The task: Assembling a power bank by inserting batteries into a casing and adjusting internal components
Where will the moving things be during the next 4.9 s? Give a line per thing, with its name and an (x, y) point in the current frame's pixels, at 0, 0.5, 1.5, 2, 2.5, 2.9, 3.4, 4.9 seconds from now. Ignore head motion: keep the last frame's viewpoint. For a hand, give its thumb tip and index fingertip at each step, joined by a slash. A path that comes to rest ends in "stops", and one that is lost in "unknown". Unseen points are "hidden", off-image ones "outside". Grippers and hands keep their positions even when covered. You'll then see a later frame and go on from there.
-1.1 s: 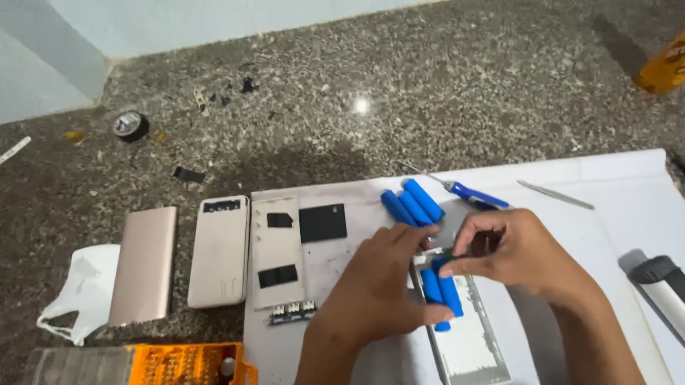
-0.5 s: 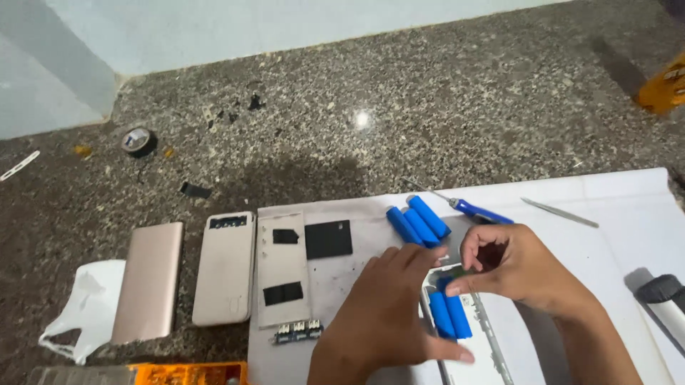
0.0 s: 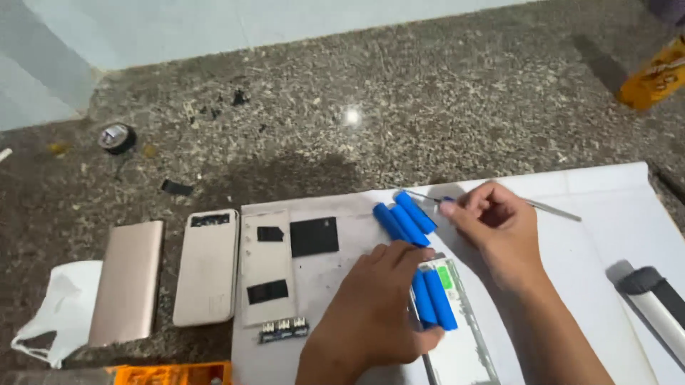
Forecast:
blue cylindrical battery: (441, 299) (440, 292) (428, 286) (423, 278) stops
blue cylindrical battery: (415, 212) (415, 212) (417, 211) (448, 229) (471, 219) (466, 217) (475, 224) (455, 315)
blue cylindrical battery: (424, 299) (426, 294) (414, 288) stops
left hand: (440, 337)/(435, 257) (443, 329)/(437, 258) (433, 323)/(419, 254) (430, 314)/(416, 234) (434, 317)/(419, 232) (431, 313)/(421, 232) (427, 311)/(426, 239) (427, 314)/(429, 244)
right hand: (446, 209)/(473, 220) (439, 211)/(459, 214) (429, 225)/(439, 221) (459, 251)/(447, 218) (457, 234)/(464, 213) (464, 232)/(468, 211) (482, 227)/(482, 199) (446, 318)/(451, 294)

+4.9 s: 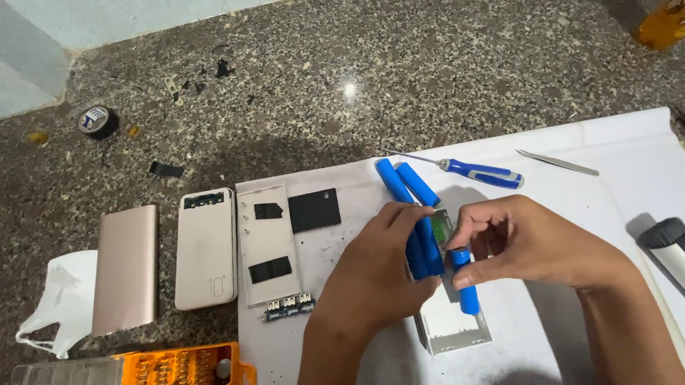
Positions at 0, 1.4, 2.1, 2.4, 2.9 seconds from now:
blue cylindrical battery: (464, 281) (468, 305) stops
blue cylindrical battery: (417, 184) (417, 184) (420, 184) (451, 172) (468, 188)
left hand: (435, 282)/(433, 209) (453, 268)/(424, 207) (410, 202)/(385, 160) (413, 202)/(379, 155) (413, 203)/(374, 155)
right hand: (455, 285)/(459, 260) (441, 194)/(463, 192) (427, 195)/(444, 181) (456, 170)/(492, 159) (459, 195)/(505, 171)

